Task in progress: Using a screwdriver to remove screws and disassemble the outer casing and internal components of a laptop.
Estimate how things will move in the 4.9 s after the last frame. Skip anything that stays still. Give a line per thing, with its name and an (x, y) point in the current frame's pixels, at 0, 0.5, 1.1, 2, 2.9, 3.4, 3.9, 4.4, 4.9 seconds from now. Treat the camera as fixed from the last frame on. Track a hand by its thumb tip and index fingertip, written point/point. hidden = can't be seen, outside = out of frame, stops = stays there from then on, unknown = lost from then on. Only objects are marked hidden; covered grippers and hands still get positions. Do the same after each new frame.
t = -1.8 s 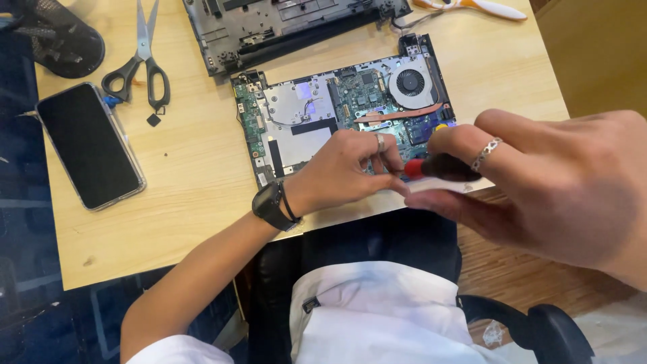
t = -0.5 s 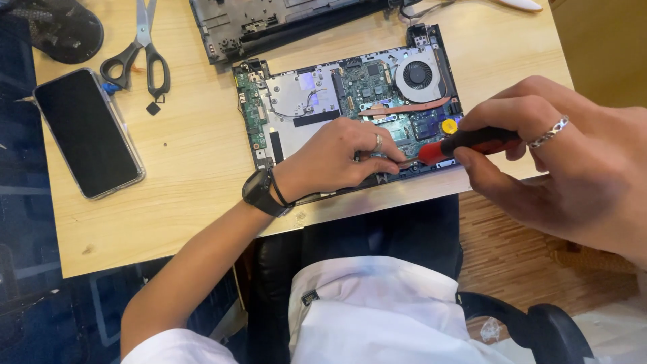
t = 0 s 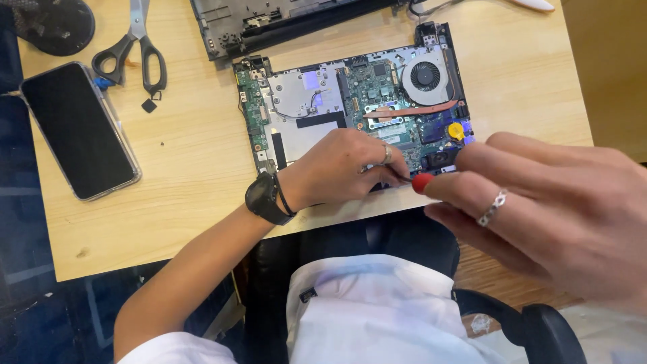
red and black screwdriver: (435, 183) (467, 165) (457, 169) (465, 171) (467, 171) (462, 179) (446, 170) (439, 173) (458, 170)
left hand: (393, 175)/(404, 181) (408, 183)/(397, 172) (400, 167)/(413, 173) (423, 185)/(425, 176) (424, 185)/(422, 176) (425, 190)/(418, 178) (414, 173)/(424, 173) (408, 171)/(411, 173) (419, 183)/(402, 172)
right hand: (434, 215)/(434, 189) (446, 198)/(467, 153) (443, 197)/(460, 137) (466, 184)/(470, 145) (475, 176)/(472, 150) (471, 190)/(450, 164) (455, 160)/(462, 132) (459, 188)/(470, 176) (433, 199)/(480, 158)

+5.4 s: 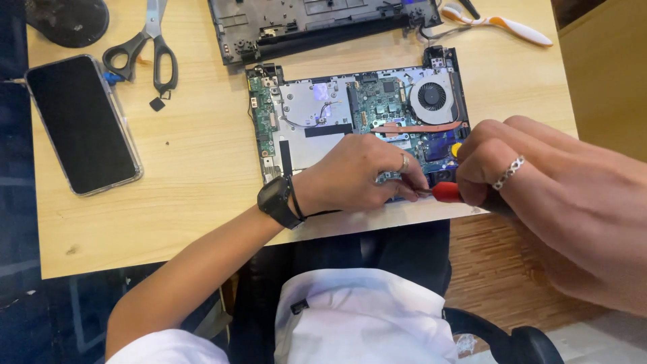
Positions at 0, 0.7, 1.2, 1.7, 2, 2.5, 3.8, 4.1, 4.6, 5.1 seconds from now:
red and black screwdriver: (457, 193) (430, 192) (453, 194) (462, 196) (461, 196) (468, 186) (484, 183) (487, 188) (490, 196) (494, 203)
left hand: (413, 193)/(423, 190) (409, 194)/(422, 198) (420, 206)/(411, 191) (420, 195)/(426, 193) (427, 204)/(416, 194) (419, 195)/(422, 190) (426, 194)/(411, 186) (414, 194)/(439, 192) (417, 188)/(431, 192) (414, 195)/(434, 205)
right hand: (530, 188)/(489, 198) (482, 208)/(460, 225) (464, 219)/(469, 181) (529, 237)/(456, 204) (467, 225)/(468, 184) (478, 233)/(467, 152) (488, 204)/(491, 167) unknown

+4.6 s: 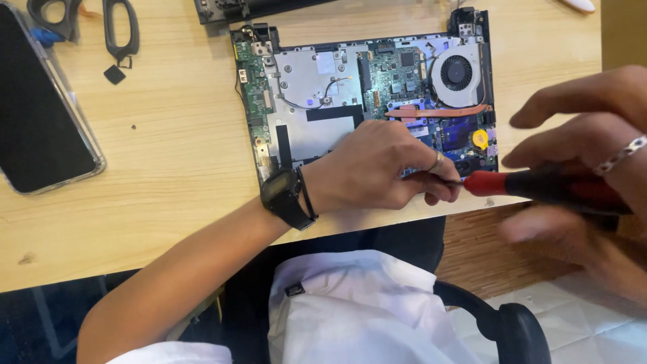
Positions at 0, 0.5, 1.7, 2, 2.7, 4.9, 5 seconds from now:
red and black screwdriver: (531, 196) (531, 202) (536, 216) (536, 208) (537, 202) hidden (599, 229)
left hand: (444, 182)/(461, 188) (439, 189)/(462, 202) (443, 196)/(437, 196) (449, 204)/(437, 191) (439, 187)/(454, 191) (371, 187)/(380, 177) (392, 177)/(393, 168)

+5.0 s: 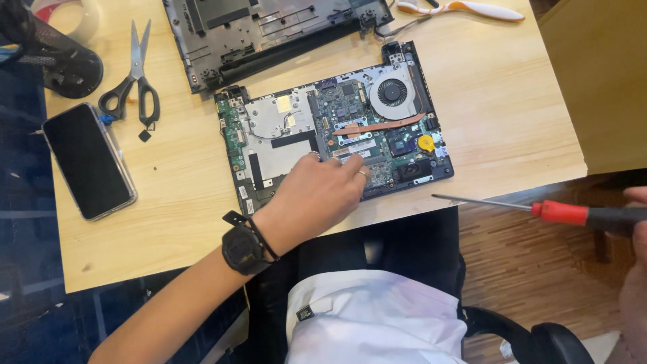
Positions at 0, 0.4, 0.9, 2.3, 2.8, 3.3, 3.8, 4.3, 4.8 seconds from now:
red and black screwdriver: (590, 216) (523, 184) (517, 180) (441, 173) (445, 168) (451, 164) (470, 168) (479, 161) (485, 151)
left hand: (351, 184)/(354, 178) (419, 177)/(433, 170) (414, 177)/(415, 176) (419, 203)/(408, 174) (411, 189)/(433, 159) (401, 192)/(408, 172) (389, 170)/(394, 171) (394, 173)/(398, 166) (398, 182)/(398, 168)
right hand: (642, 220)/(633, 195) (570, 177)/(607, 165) (564, 169)/(545, 173) (447, 197)/(465, 151) (452, 181)/(473, 135) (453, 171)/(482, 131) (474, 174)/(503, 136) (498, 171)/(525, 118) (498, 142)/(525, 105)

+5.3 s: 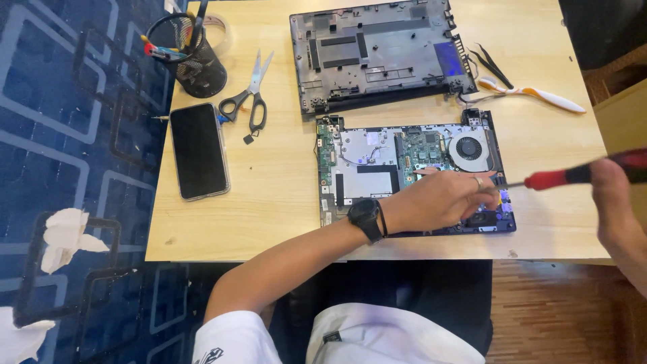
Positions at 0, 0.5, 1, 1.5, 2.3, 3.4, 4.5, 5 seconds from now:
red and black screwdriver: (571, 176) (525, 118) (529, 126) (541, 121) (538, 127) (562, 134) (550, 195) (613, 204)
slim teal screwdriver: (170, 54) (195, 28) (222, 1) outside outside hidden hidden hidden
left hand: (486, 198)/(493, 200) (471, 168)/(475, 191) (472, 172)/(473, 194) (470, 168)/(471, 190) (467, 172)/(454, 191) (480, 166)/(496, 179) (486, 217)/(490, 216) (464, 231)/(466, 222)
right hand: (606, 169)/(589, 154) (157, 58)/(163, 52) (146, 52)/(159, 50) outside outside (555, 128)/(570, 116) (523, 198)/(546, 181) (596, 195)/(629, 181)

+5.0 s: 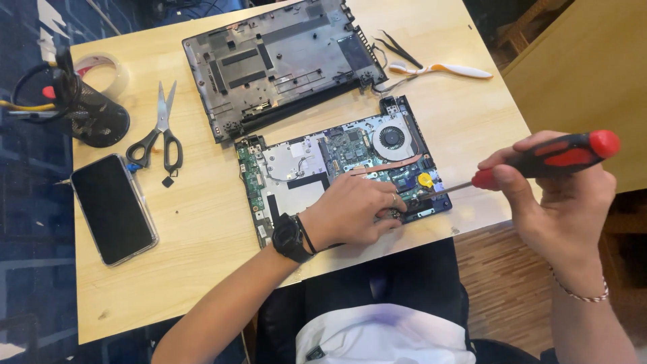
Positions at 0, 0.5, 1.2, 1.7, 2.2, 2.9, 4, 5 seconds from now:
red and black screwdriver: (511, 173) (522, 176) (569, 180) (568, 175) (425, 101) (432, 121) stops
black tweezers: (401, 52) (401, 52) (401, 52) (401, 52) (401, 52) hidden (426, 195) (414, 210)
left hand: (399, 223)/(401, 212) (410, 203)/(406, 199) (277, 95)/(273, 96) (244, 79)/(240, 75) (237, 86)/(233, 88) (353, 151)/(352, 117) (377, 206)/(376, 203) (370, 184)/(364, 171)
right hand: (493, 168)/(517, 148) (522, 164)/(541, 151) (586, 158)/(601, 159) (590, 158)/(567, 161) (423, 103)/(436, 92) (408, 112)/(407, 110) (394, 202)/(398, 194) (381, 214)/(380, 219)

